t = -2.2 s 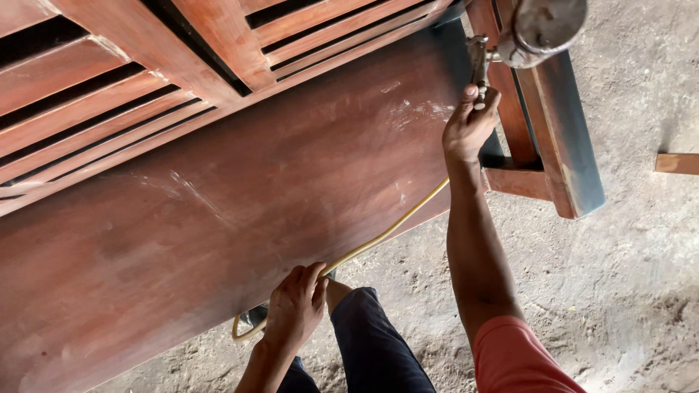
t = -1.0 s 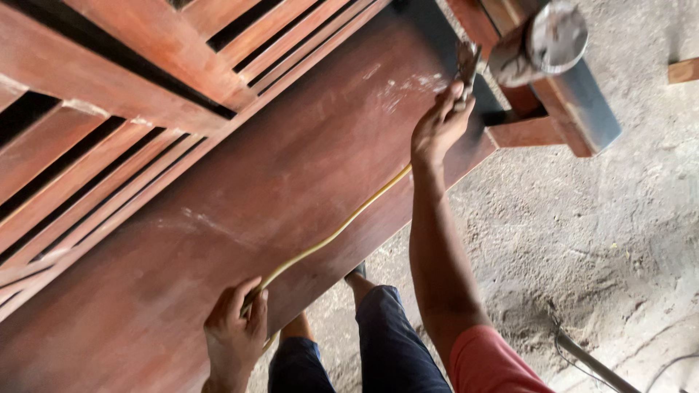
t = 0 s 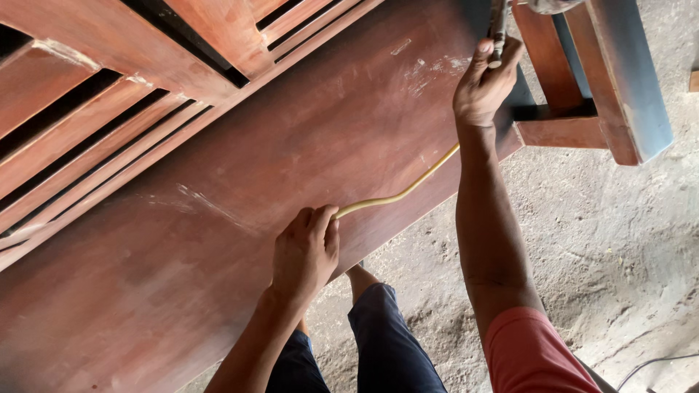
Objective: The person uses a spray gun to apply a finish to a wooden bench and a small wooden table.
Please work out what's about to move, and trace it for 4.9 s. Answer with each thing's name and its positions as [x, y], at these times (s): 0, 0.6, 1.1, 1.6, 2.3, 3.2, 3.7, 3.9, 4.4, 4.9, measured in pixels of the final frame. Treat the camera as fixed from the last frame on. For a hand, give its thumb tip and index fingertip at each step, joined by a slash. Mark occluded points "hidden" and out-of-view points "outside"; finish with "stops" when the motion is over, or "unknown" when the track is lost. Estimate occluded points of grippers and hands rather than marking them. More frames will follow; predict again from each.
metal spray gun with paint cup: [511, 15] [556, 47] [594, 183] [591, 152] [540, 45] [650, 235] [600, 76] [555, 26] [632, 59] [691, 199]
yellow air hose: [377, 202] [342, 166] [356, 208] [353, 202] [354, 191] [394, 244] [370, 211] [372, 202] [399, 233] [424, 285]
left hand: [335, 222]/[334, 211] [292, 145]/[292, 131] [311, 179]/[315, 162] [307, 184]/[311, 167] [301, 177]/[303, 160] [352, 221]/[359, 206] [321, 196]/[325, 179] [319, 186]/[323, 169] [343, 200]/[349, 183] [383, 243]/[391, 228]
right hand: [487, 43]/[494, 45] [503, 68]/[497, 73] [536, 189]/[524, 181] [534, 167]/[521, 158] [518, 60]/[512, 63] [585, 236]/[574, 218] [541, 102]/[527, 104] [529, 42]/[513, 59] [628, 78]/[579, 85] [637, 216]/[601, 206]

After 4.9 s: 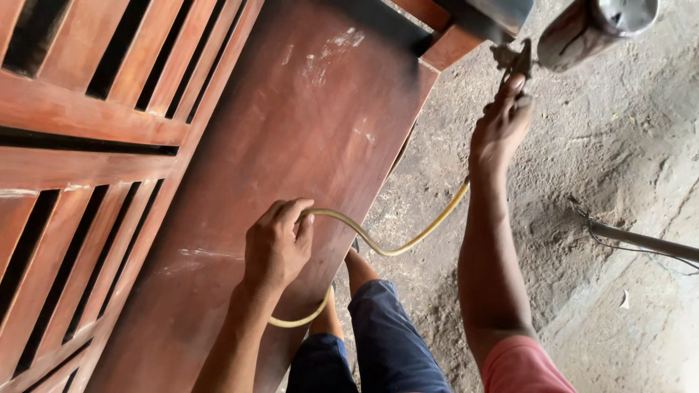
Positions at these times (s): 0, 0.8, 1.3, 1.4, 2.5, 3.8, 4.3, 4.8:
metal spray gun with paint cup: [557, 44] [395, 51] [429, 51] [428, 51] [446, 103] [457, 112] [506, 124] [460, 109]
yellow air hose: [358, 230] [318, 216] [312, 217] [310, 217] [368, 238] [397, 236] [402, 230] [404, 230]
left hand: [309, 214]/[307, 200] [283, 213]/[284, 201] [278, 220]/[279, 208] [277, 218]/[278, 206] [347, 241]/[347, 230] [379, 235]/[379, 227] [383, 230]/[383, 218] [381, 228]/[382, 220]
right hand: [521, 84]/[501, 91] [369, 84]/[398, 93] [394, 76]/[423, 87] [391, 83]/[424, 91] [422, 141]/[438, 140] [437, 150]/[452, 147] [469, 158]/[480, 145] [440, 148]/[454, 146]

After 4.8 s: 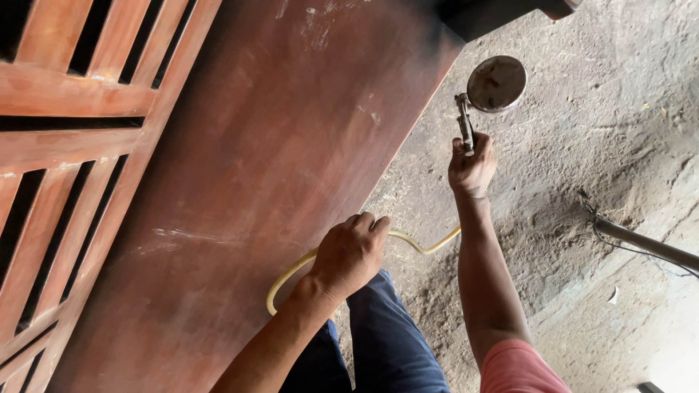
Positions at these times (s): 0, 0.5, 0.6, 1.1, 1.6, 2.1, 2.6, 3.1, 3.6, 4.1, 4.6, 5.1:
metal spray gun with paint cup: [486, 94] [534, 94] [510, 64] outside outside [494, 23] outside [460, 49] [607, 112] [644, 82] outside outside
yellow air hose: [406, 238] [354, 232] [340, 231] [281, 203] [275, 201] [285, 209] [262, 212] [288, 246] [377, 351] [529, 368] [587, 373] [614, 389]
left hand: [381, 234]/[383, 224] [324, 229]/[324, 214] [304, 228]/[303, 212] [248, 214]/[244, 196] [246, 209]/[240, 192] [255, 214]/[250, 195] [224, 216]/[219, 197] [250, 246]/[247, 227] [302, 357]/[299, 339] [467, 384]/[461, 366] outside outside
right hand: [456, 139]/[472, 137] [465, 147]/[475, 126] [450, 118]/[461, 114] [356, 25]/[373, 32] [383, 21]/[404, 35] [438, 59]/[439, 74] [362, 36]/[386, 49] [410, 102]/[419, 110] [538, 149]/[523, 155] [592, 138]/[571, 139] [583, 73]/[555, 81] [665, 82]/[607, 105]

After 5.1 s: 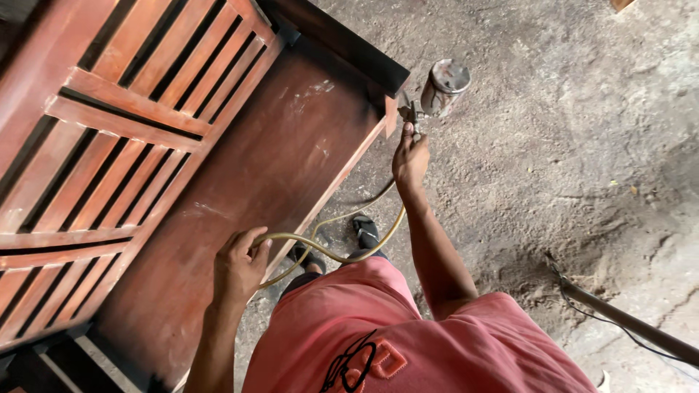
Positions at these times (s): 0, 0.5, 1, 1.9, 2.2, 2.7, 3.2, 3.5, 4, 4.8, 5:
metal spray gun with paint cup: [435, 96] [493, 146] [467, 242] [394, 241] [567, 165] outside outside outside hidden hidden hidden
yellow air hose: [328, 253] [323, 321] outside [382, 342] [523, 231] outside outside outside outside outside outside
left hand: [267, 241]/[263, 227] [243, 311]/[239, 297] outside [362, 313]/[352, 313] [516, 250]/[499, 236] [443, 162]/[433, 162] outside outside outside outside outside
right hand: [407, 124]/[410, 141] [457, 180]/[446, 186] [432, 290]/[439, 277] [390, 304]/[394, 273] [528, 246]/[534, 221] outside outside outside outside unknown

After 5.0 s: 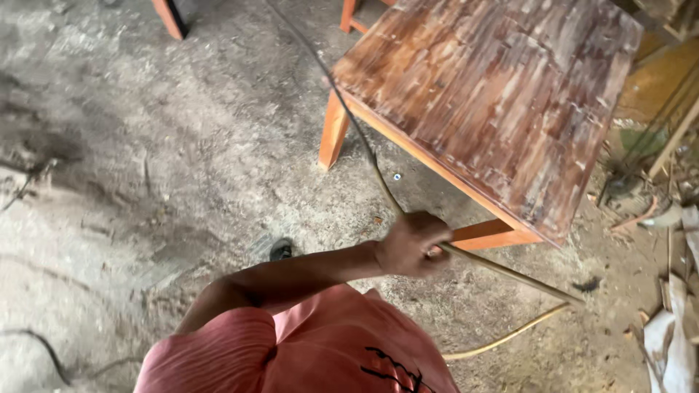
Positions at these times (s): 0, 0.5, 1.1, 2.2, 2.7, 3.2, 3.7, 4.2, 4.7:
yellow air hose: [459, 252] [284, 188] [208, 188] [155, 71] outside outside outside outside outside
left hand: [450, 244]/[442, 246] [260, 241]/[249, 227] [282, 171]/[274, 174] [128, 80]/[104, 78] outside outside outside outside outside
right hand: [579, 210]/[577, 207] [509, 132]/[501, 138] outside outside outside outside outside outside outside

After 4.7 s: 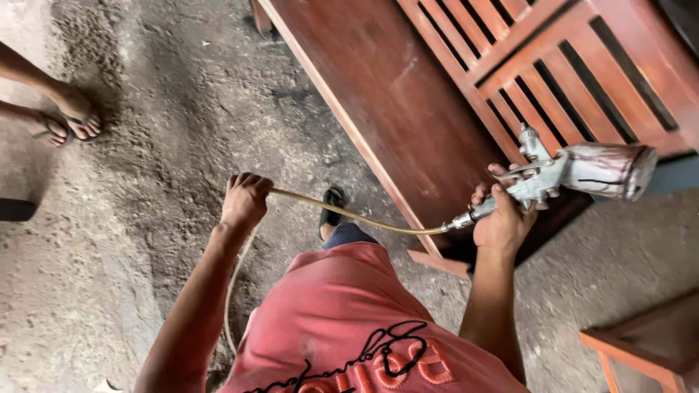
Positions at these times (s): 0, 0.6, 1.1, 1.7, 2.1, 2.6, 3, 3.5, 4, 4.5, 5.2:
metal spray gun with paint cup: [566, 175] [411, 85] [373, 77] [367, 94] [399, 141] [461, 215] [505, 204] [464, 237] [502, 201] [482, 233] [509, 204]
yellow air hose: [322, 204] [317, 138] [311, 82] [343, 84] [368, 161] [363, 191] [399, 194] [382, 207] [407, 190] [392, 201] [411, 194]
left hand: [265, 192]/[269, 192] [241, 99]/[238, 104] outside [302, 135]/[320, 133] [361, 104]/[379, 92] [409, 139]/[440, 127] [413, 146]/[447, 140] stops
right hand: [493, 187]/[515, 165] [392, 116]/[392, 110] [352, 83]/[353, 83] [341, 91]/[347, 90] [367, 132]/[376, 133] [442, 194]/[435, 190] [484, 181]/[477, 182] [455, 206]/[440, 215] [493, 181]/[479, 188] [472, 203]/[461, 219] [504, 190]/[493, 199]

